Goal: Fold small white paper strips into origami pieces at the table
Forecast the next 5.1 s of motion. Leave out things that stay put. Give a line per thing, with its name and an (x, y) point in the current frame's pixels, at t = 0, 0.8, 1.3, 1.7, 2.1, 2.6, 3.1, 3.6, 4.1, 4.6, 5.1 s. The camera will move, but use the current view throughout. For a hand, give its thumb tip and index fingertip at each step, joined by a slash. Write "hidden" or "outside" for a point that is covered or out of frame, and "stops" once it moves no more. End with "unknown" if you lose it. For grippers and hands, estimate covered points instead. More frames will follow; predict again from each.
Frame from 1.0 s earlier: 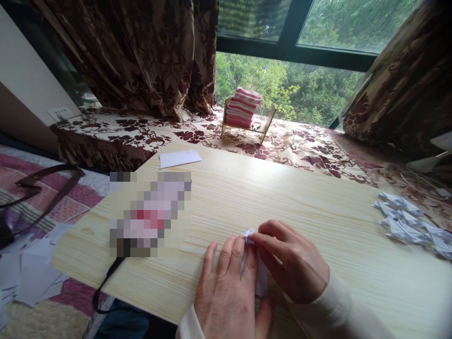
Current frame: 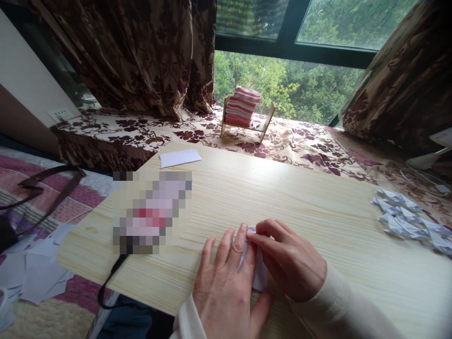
small white creased origami paper: (255, 260) (258, 260) (250, 258) (251, 260) (253, 268) (274, 247) (278, 230) (279, 237) (279, 238) (282, 237) (285, 234)
left hand: (271, 287)/(256, 240) (276, 291)/(260, 244) (232, 238)/(236, 244) (244, 233)/(241, 238) (241, 243)/(243, 245) (270, 229)/(274, 237) (280, 216)/(287, 224) (279, 216)/(285, 225) (283, 214)/(289, 223) (283, 211)/(285, 218) (285, 205)/(279, 212)
right hand: (261, 247)/(247, 248) (279, 251)/(258, 237) (274, 250)/(254, 249) (262, 237)/(254, 232) (260, 239)/(255, 236) (282, 222)/(281, 218) (290, 216)/(290, 216) (292, 214)/(289, 220) (293, 215)/(295, 222) (292, 211)/(286, 216) (296, 213)/(292, 214)

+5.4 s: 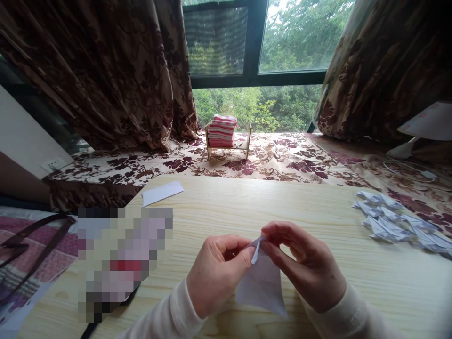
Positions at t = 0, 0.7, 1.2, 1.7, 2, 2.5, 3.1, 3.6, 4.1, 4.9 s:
small white creased origami paper: (261, 280) (271, 279) (268, 272) (261, 260) (264, 265) (257, 256) (257, 250) (262, 271) (267, 263) (253, 256)
left hand: (260, 251)/(269, 255) (258, 245)/(259, 273) (255, 246)/(259, 241) (251, 245)/(256, 240) (255, 244)/(258, 252) (244, 233)/(243, 239) (246, 231)/(245, 230) (248, 236)/(249, 235) (249, 237)/(245, 232) (250, 239)/(246, 229)
right hand: (265, 244)/(263, 234) (262, 242)/(260, 237) (264, 240)/(264, 250) (265, 249)/(263, 256) (263, 248)/(263, 257) (271, 233)/(263, 240) (257, 251)/(247, 237) (261, 246)/(249, 248) (264, 244)/(259, 246) (260, 249)/(248, 230)

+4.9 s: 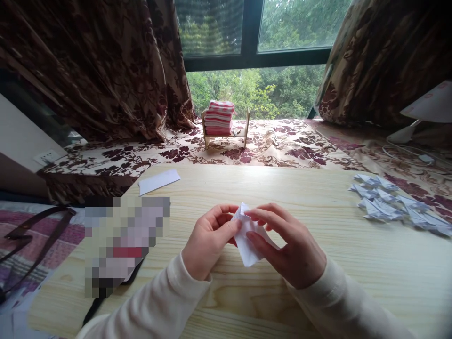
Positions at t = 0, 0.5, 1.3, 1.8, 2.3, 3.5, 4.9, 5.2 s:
small white creased origami paper: (248, 237) (252, 237) (250, 245) (249, 246) (246, 266) (244, 262) (241, 264) (240, 264)
left hand: (246, 221)/(242, 213) (245, 226)/(243, 228) (249, 223)/(248, 229) (245, 222)/(247, 233) (226, 258)/(234, 247) (262, 284)/(248, 250) (253, 284)/(244, 248) (247, 285)/(242, 248)
right hand: (255, 231)/(244, 213) (271, 214)/(264, 202) (255, 225)/(251, 223) (257, 224)/(252, 222) (248, 234)/(248, 241) (247, 234)/(250, 243) (253, 237)/(234, 239) (251, 244)/(242, 251)

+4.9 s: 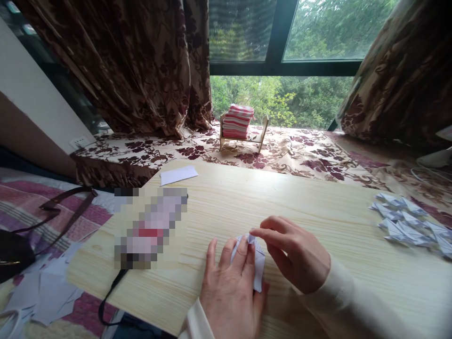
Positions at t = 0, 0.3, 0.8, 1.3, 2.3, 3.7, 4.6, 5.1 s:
small white creased origami paper: (254, 260) (253, 260) (253, 257) (254, 261) (250, 257) (251, 255) (242, 250) (243, 251)
left hand: (264, 280)/(257, 246) (258, 281)/(256, 246) (265, 278)/(256, 247) (258, 276)/(254, 246) (244, 266)/(252, 250) (247, 268)/(255, 254) (249, 258)/(253, 250) unknown
right hand: (269, 236)/(249, 235) (266, 242)/(256, 248) (265, 233)/(252, 224) (248, 231)/(248, 238) (260, 240)/(249, 239) (262, 241)/(249, 245) (252, 239)/(249, 244) (254, 239)/(249, 233)

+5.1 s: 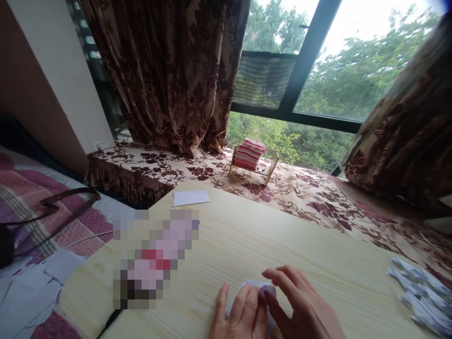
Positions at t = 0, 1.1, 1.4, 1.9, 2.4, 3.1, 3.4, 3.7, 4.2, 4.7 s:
small white creased origami paper: (256, 301) (258, 305) (257, 305) (257, 304) (258, 304) (260, 310) stops
right hand: (268, 289)/(263, 280) (270, 288)/(271, 292) (267, 288)/(265, 294) (269, 293)/(265, 299) (267, 290)/(262, 300) (272, 301)/(258, 292) (275, 304)/(259, 291) (277, 303)/(260, 291) (277, 300)/(261, 288) (276, 303)/(257, 288)

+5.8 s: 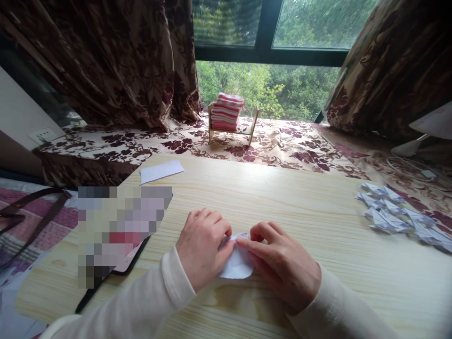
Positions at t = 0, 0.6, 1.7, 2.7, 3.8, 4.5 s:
small white creased origami paper: (238, 258) (242, 264) (242, 268) (245, 275) stops
left hand: (234, 239)/(231, 242) (232, 240)/(229, 247) (237, 256)/(239, 235) (237, 264)/(238, 247) (239, 272)/(240, 247) (241, 277)/(239, 248)
right hand: (250, 252)/(234, 246) (257, 252)/(247, 247) (255, 253)/(242, 250) (252, 259)/(240, 254) (249, 257)/(236, 247) (266, 267)/(244, 252)

